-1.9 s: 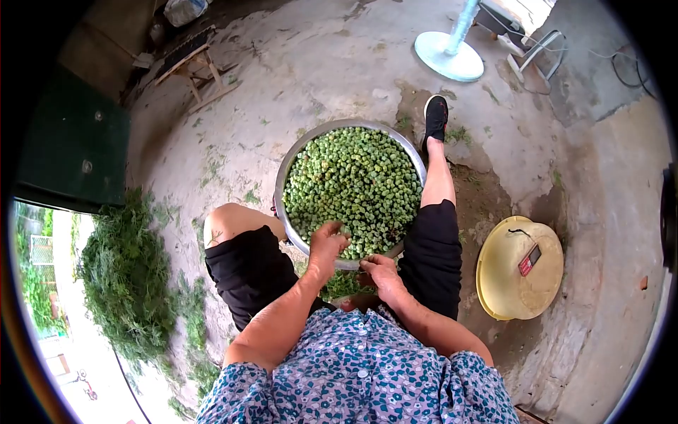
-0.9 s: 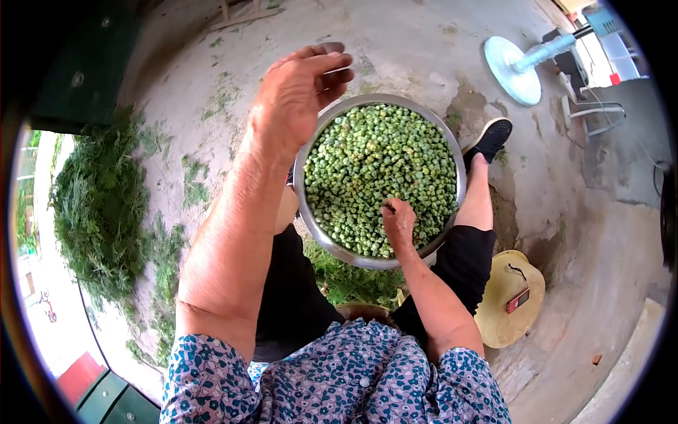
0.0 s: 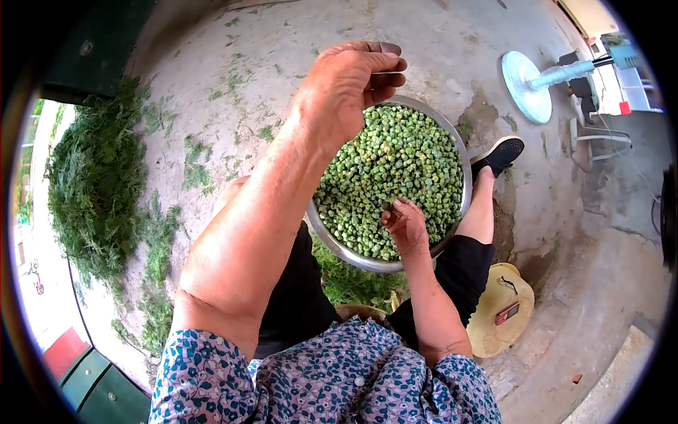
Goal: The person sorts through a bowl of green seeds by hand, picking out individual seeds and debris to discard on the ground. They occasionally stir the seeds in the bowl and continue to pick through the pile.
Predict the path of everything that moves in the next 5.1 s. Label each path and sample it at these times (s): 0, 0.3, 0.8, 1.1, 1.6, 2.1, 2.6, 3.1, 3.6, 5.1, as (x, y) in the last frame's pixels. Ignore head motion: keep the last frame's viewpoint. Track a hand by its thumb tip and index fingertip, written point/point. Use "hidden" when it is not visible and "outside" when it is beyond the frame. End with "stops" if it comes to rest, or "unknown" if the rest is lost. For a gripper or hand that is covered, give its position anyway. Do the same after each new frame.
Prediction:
left hand: (389, 56)/(394, 55) (391, 57)/(393, 55) (389, 55)/(392, 54) (389, 54)/(393, 54) (391, 52)/(394, 52) (388, 50)/(392, 51) (395, 53)/(399, 54) (397, 54)/(399, 53) (353, 103)/(356, 97) (354, 252)/(358, 245)
right hand: (397, 200)/(396, 199) (402, 202)/(400, 198) (407, 199)/(404, 191) (375, 225)/(375, 223) (356, 218)/(348, 207) (391, 232)/(382, 218) (430, 195)/(428, 185) (423, 195)/(422, 194) (368, 277)/(361, 269) (369, 322)/(366, 310)

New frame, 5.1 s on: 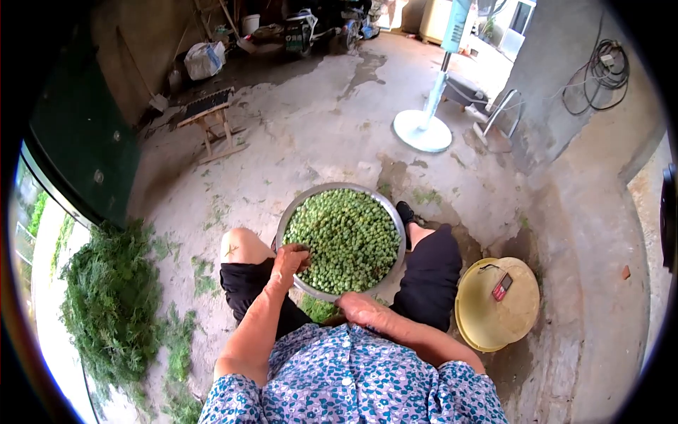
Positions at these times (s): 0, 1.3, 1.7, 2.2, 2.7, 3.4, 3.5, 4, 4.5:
small green leaf: hidden hidden hidden hidden hidden hidden (355, 210) (349, 182) hidden
left hand: (306, 251)/(309, 251) (335, 230)/(321, 214) (348, 244)/(342, 228) (326, 255)/(322, 239) (363, 241)/(358, 234) (356, 221)/(355, 221) (356, 211)/(355, 212) (349, 187)/(350, 185) (352, 285)/(351, 284)
right hand: (346, 312)/(343, 308) (378, 163)/(376, 161) (382, 159)/(380, 158) (383, 161)/(380, 159) (383, 161)/(381, 159) (381, 165)/(378, 161) (379, 170)/(377, 166) (362, 190)/(360, 183) (357, 186)/(356, 181)

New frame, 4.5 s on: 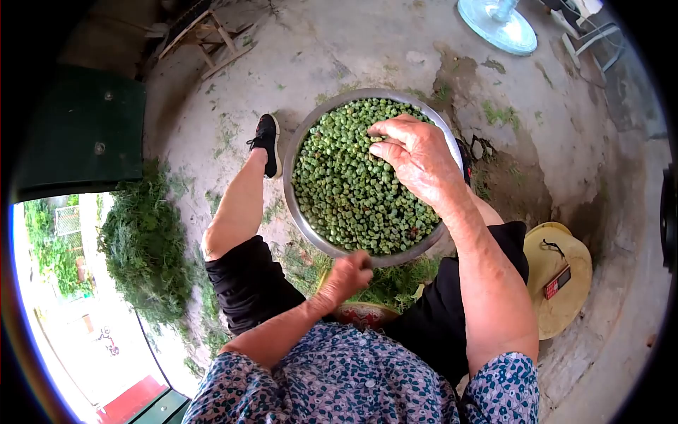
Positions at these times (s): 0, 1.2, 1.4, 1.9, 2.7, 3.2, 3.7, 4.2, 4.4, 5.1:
left hand: (370, 270)/(369, 268) (350, 199)/(352, 184) (346, 197)/(347, 187) (385, 180)/(392, 166) (397, 185)/(390, 173) (397, 170)/(394, 171) (367, 216)/(363, 216) (360, 210)/(356, 201) (368, 222)/(368, 215) (362, 205)/(365, 182)
right hand: (376, 149)/(375, 133) (407, 131)/(406, 116) (410, 130)/(409, 115) (413, 127)/(411, 110) (422, 123)/(421, 109) (426, 124)/(427, 109) (426, 125)/(426, 111) (419, 127)/(419, 114) (418, 129)/(419, 114) (411, 130)/(412, 116)

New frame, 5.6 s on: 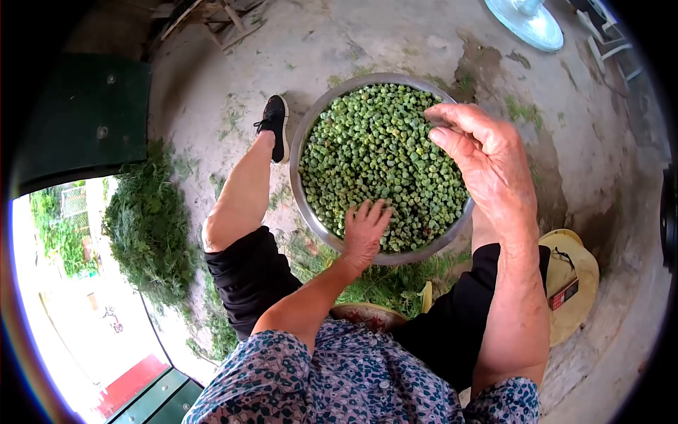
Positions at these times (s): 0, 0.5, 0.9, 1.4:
left hand: (372, 226)/(387, 207) (370, 225)/(376, 206) (407, 186)/(405, 156) (390, 224)/(396, 205)

